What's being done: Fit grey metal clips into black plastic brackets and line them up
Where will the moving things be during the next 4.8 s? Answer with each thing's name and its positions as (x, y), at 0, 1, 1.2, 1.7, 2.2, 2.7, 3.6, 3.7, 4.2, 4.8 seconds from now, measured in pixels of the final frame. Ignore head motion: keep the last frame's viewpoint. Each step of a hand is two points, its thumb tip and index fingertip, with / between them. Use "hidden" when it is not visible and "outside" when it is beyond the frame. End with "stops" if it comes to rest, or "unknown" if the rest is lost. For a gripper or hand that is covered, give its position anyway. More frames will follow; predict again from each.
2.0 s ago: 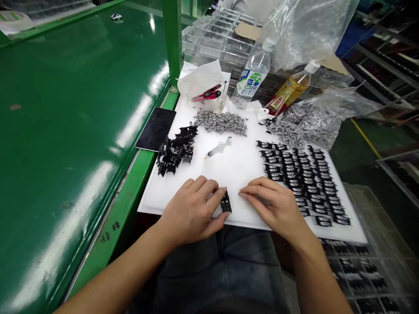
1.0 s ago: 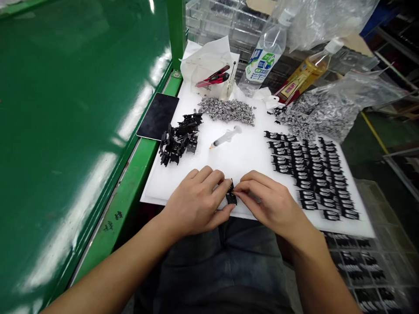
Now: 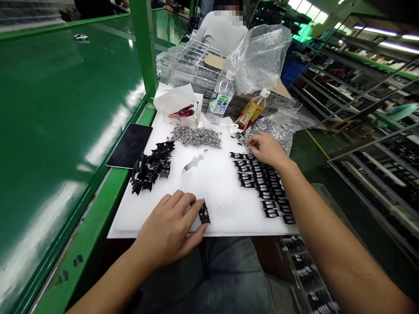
small grey metal clip: hidden (228, 164) (214, 195) (214, 195) (214, 195) (204, 213) hidden hidden hidden hidden
left hand: (203, 224)/(203, 204) (204, 226)/(204, 205) (205, 226)/(204, 206) (206, 226)/(205, 205) (206, 226)/(204, 206) (206, 227)/(203, 207) (200, 222)/(205, 214) stops
right hand: (251, 147)/(247, 147) (233, 163)/(231, 166) (218, 196)/(215, 196) (219, 195)/(215, 194) (218, 194)/(216, 196) (209, 214)/(206, 218) (220, 215)/(207, 205) (221, 215)/(206, 208) (221, 216)/(205, 208) (221, 217)/(209, 208)

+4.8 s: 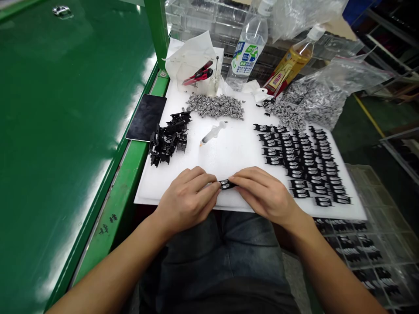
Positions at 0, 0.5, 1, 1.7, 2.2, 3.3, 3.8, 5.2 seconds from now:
black plastic bracket: (226, 184) (228, 181) (226, 184) (227, 183) (228, 183) (275, 169) (275, 169) hidden
black plastic bracket: hidden hidden hidden hidden hidden hidden (211, 174) (225, 192)
clear plastic syringe: (213, 133) (213, 133) (213, 133) (213, 133) (213, 133) (213, 133) (213, 133) (268, 172)
left hand: (217, 192)/(223, 188) (215, 188)/(220, 184) (217, 192)/(225, 185) (218, 194)/(228, 187) (216, 193)/(227, 186) (227, 216)/(217, 218) (223, 209)/(205, 216) (228, 205)/(221, 184)
right hand: (240, 191)/(228, 181) (240, 187)/(233, 178) (241, 191)/(225, 182) (241, 191)/(229, 187) (240, 187)/(232, 178) (189, 159)/(190, 159) (218, 183)/(217, 185) (302, 156)/(276, 181)

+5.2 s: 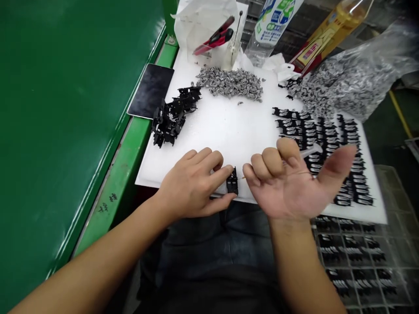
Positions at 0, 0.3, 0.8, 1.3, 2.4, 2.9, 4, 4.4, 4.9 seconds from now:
clear plastic syringe: (288, 160) (278, 172) (275, 173) (275, 174) (278, 176) (279, 178) stops
right hand: (346, 141)/(297, 171) (320, 148)/(291, 180) (333, 149)/(291, 184) (317, 152)/(292, 185) (336, 153)/(291, 187) (339, 156)/(291, 188) (324, 162)/(290, 193) (329, 161)/(295, 190) (328, 163)/(294, 192)

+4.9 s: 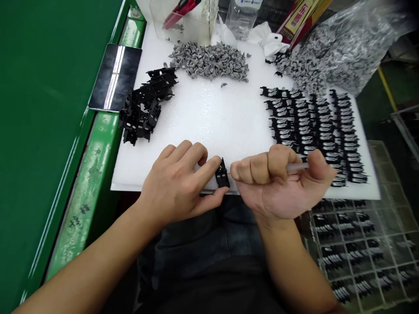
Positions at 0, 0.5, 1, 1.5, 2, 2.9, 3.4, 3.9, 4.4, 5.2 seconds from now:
clear plastic syringe: (270, 169) (271, 169) (265, 169) (261, 163) (260, 162) (262, 164) (262, 164) (262, 164) (265, 166) (264, 168)
right hand: (326, 146)/(288, 182) (328, 146)/(289, 183) (338, 141)/(283, 185) (321, 129)/(276, 174) (324, 123)/(278, 176) (323, 126)/(280, 176) (319, 123)/(278, 176) (323, 127)/(281, 177) (330, 130)/(282, 180) (346, 138)/(281, 183)

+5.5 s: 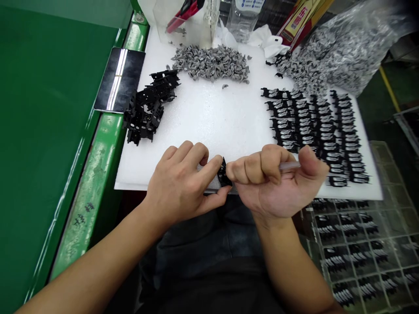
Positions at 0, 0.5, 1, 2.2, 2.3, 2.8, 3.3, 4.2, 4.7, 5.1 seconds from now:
clear plastic syringe: (264, 167) (265, 169) (265, 166) (184, 103) stops
small grey metal clip: hidden hidden hidden (219, 140) (212, 144) (219, 146) (223, 174) stops
left hand: (229, 186)/(217, 164) (229, 189)/(216, 165) (228, 189)/(217, 164) (220, 191)/(212, 168) (221, 190)/(212, 167) (221, 189)/(212, 167) (223, 187)/(213, 167) (223, 187)/(214, 166) stops
right hand: (336, 137)/(281, 182) (318, 141)/(281, 182) (338, 138)/(286, 183) (231, 136)/(219, 142) (228, 146)/(215, 150) (226, 143)/(224, 148) (233, 175)/(226, 179) (244, 163)/(247, 170) (302, 77)/(293, 78) (293, 76)/(288, 75)

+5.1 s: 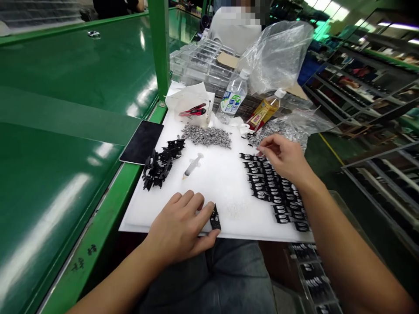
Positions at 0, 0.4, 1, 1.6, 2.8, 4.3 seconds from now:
black plastic bracket: (215, 218) (215, 219) (215, 220) (215, 220) (214, 211) (218, 209)
small grey metal clip: (258, 149) (224, 203) (223, 205) (214, 219) hidden hidden
left hand: (215, 228)/(210, 210) (217, 231)/(210, 210) (218, 231)/(210, 211) (219, 231)/(208, 214) (210, 220)/(215, 214) (206, 214)/(212, 209)
right hand: (259, 151)/(256, 150) (236, 203)/(224, 206) (225, 205)/(227, 209) (219, 222)/(214, 224) (228, 217)/(213, 209) (228, 213)/(223, 203)

